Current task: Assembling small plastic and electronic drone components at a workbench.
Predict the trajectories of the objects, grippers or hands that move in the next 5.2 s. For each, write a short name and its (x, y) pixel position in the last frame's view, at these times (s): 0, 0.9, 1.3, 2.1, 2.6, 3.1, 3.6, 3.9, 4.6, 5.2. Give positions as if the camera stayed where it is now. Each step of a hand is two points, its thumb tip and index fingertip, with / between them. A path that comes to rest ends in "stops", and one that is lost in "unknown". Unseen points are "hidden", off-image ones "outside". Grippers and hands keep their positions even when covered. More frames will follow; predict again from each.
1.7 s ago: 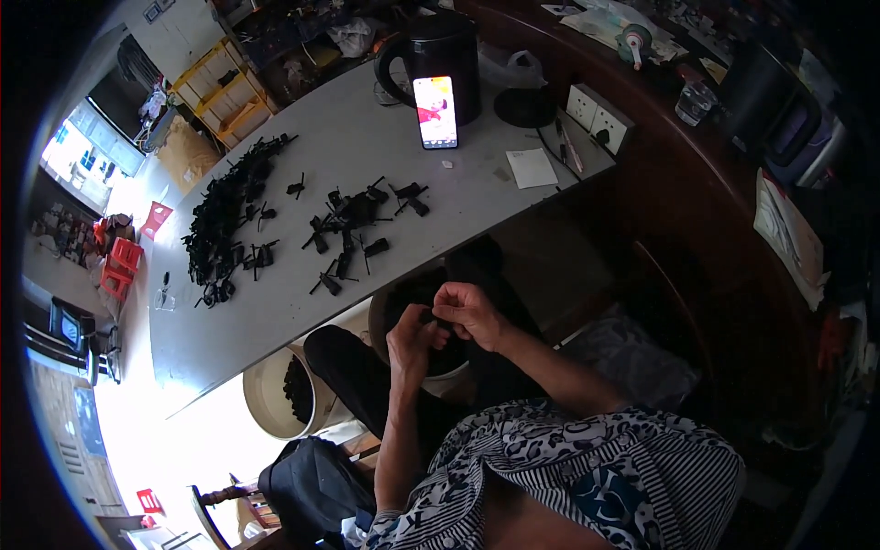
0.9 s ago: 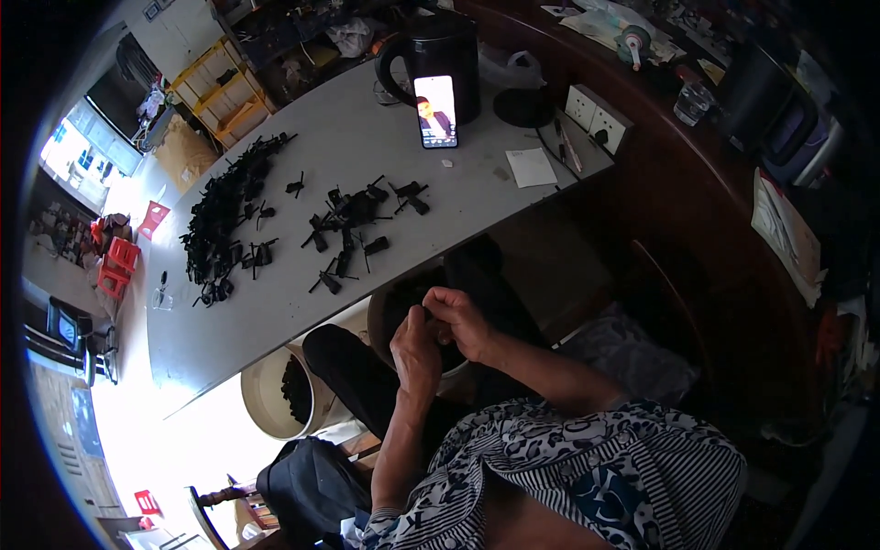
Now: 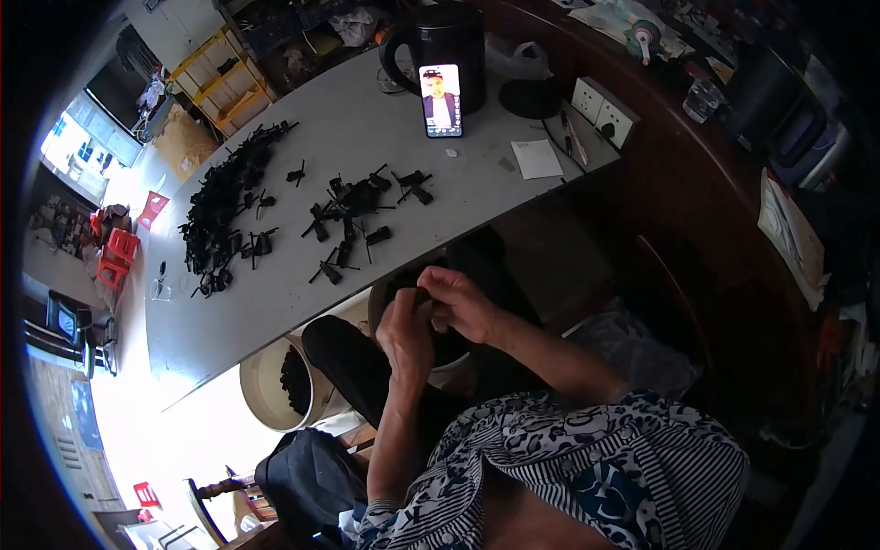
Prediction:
small black plastic part: (426, 301) (421, 318) (422, 320) hidden hidden hidden hidden hidden hidden hidden
black plastic part with thin stem: (410, 179) (410, 179) (410, 179) (423, 187) (453, 242) (503, 254) (480, 268) (486, 266) (459, 298) (478, 273)
black plastic part with thin stem: (422, 195) (422, 195) (422, 195) (433, 236) (441, 264) (432, 271) (446, 281) (449, 279) (443, 293) (446, 280)
left hand: (424, 307)/(417, 304) (422, 322)/(420, 327) (414, 312)/(418, 323) (431, 311)/(429, 301) (429, 275)/(417, 263) (416, 276)/(415, 270) (439, 289)/(441, 274) (446, 289)/(443, 278) (437, 287)/(434, 284) (445, 289)/(442, 278)
right hand: (425, 278)/(425, 291) (427, 321)/(422, 307) (421, 334)/(430, 316) (433, 190)/(430, 177) (440, 243)/(439, 251) (482, 249)/(481, 255) (460, 286)/(466, 278) (458, 287)/(467, 279) (448, 298)/(453, 289) (453, 285)/(459, 276)

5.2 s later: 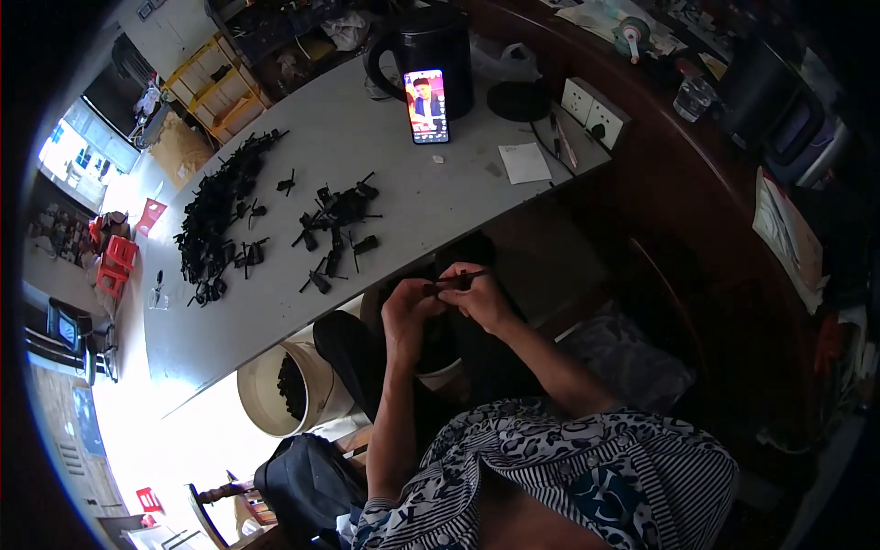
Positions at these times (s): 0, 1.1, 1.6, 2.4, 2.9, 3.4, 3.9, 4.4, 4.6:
black plastic part with thin stem: (462, 282) (448, 272) (442, 277) (451, 272) (438, 295) (426, 311) (454, 273) (441, 309) (435, 304)
black plastic part with thin stem: (430, 290) (419, 289) (421, 300) (422, 282) (412, 297) (412, 309) hidden hidden hidden
left hand: (431, 297)/(429, 287) (420, 296)/(411, 290) (424, 305)/(414, 302) (425, 303)/(417, 286) (411, 296)/(415, 303) (402, 295)/(402, 309) (422, 301)/(414, 285) (428, 303)/(437, 296) (417, 306)/(418, 302)
right hand: (439, 294)/(446, 284) (423, 276)/(435, 281) (418, 282)/(434, 288) (433, 272)/(439, 278) (417, 303)/(417, 291) (418, 320)/(424, 302) (438, 265)/(422, 274) (425, 318)/(405, 296) (448, 310)/(433, 299)

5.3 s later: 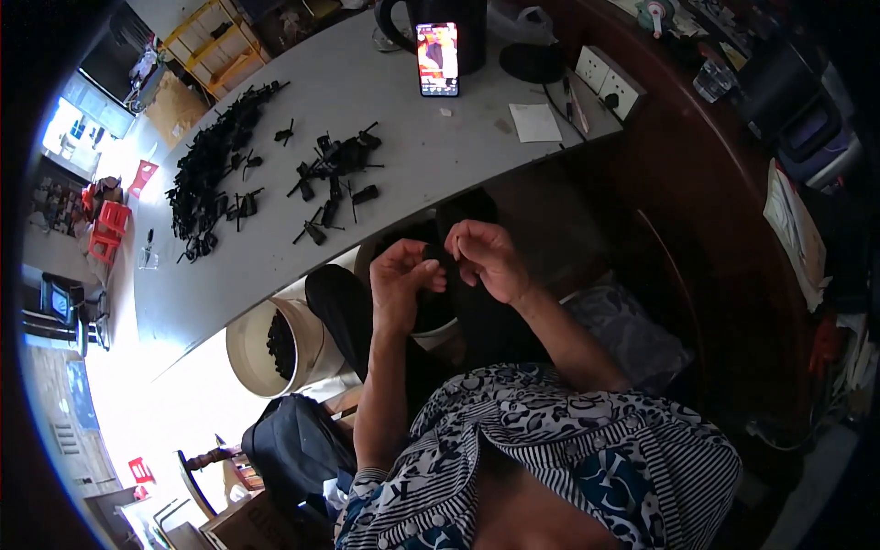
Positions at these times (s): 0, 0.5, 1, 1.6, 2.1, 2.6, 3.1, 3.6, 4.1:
black plastic part with thin stem: (432, 256) (436, 259) (434, 257) (436, 255) (437, 258) (431, 249) (442, 251) (424, 263) (419, 277)
left hand: (433, 260)/(429, 253) (442, 266)/(436, 257) (442, 263)/(436, 256) (443, 262)/(439, 256) (438, 266)/(432, 257) (431, 259)/(422, 249) (446, 277)/(435, 252) (427, 269)/(424, 269) (413, 269)/(415, 276)
right hand: (466, 239)/(464, 256) (440, 251)/(448, 250) (444, 252)/(451, 248) (445, 253)/(454, 250) (435, 241)/(442, 259) (432, 229)/(436, 250) (450, 227)/(444, 250) (428, 254)/(422, 250) (419, 286)/(425, 275)

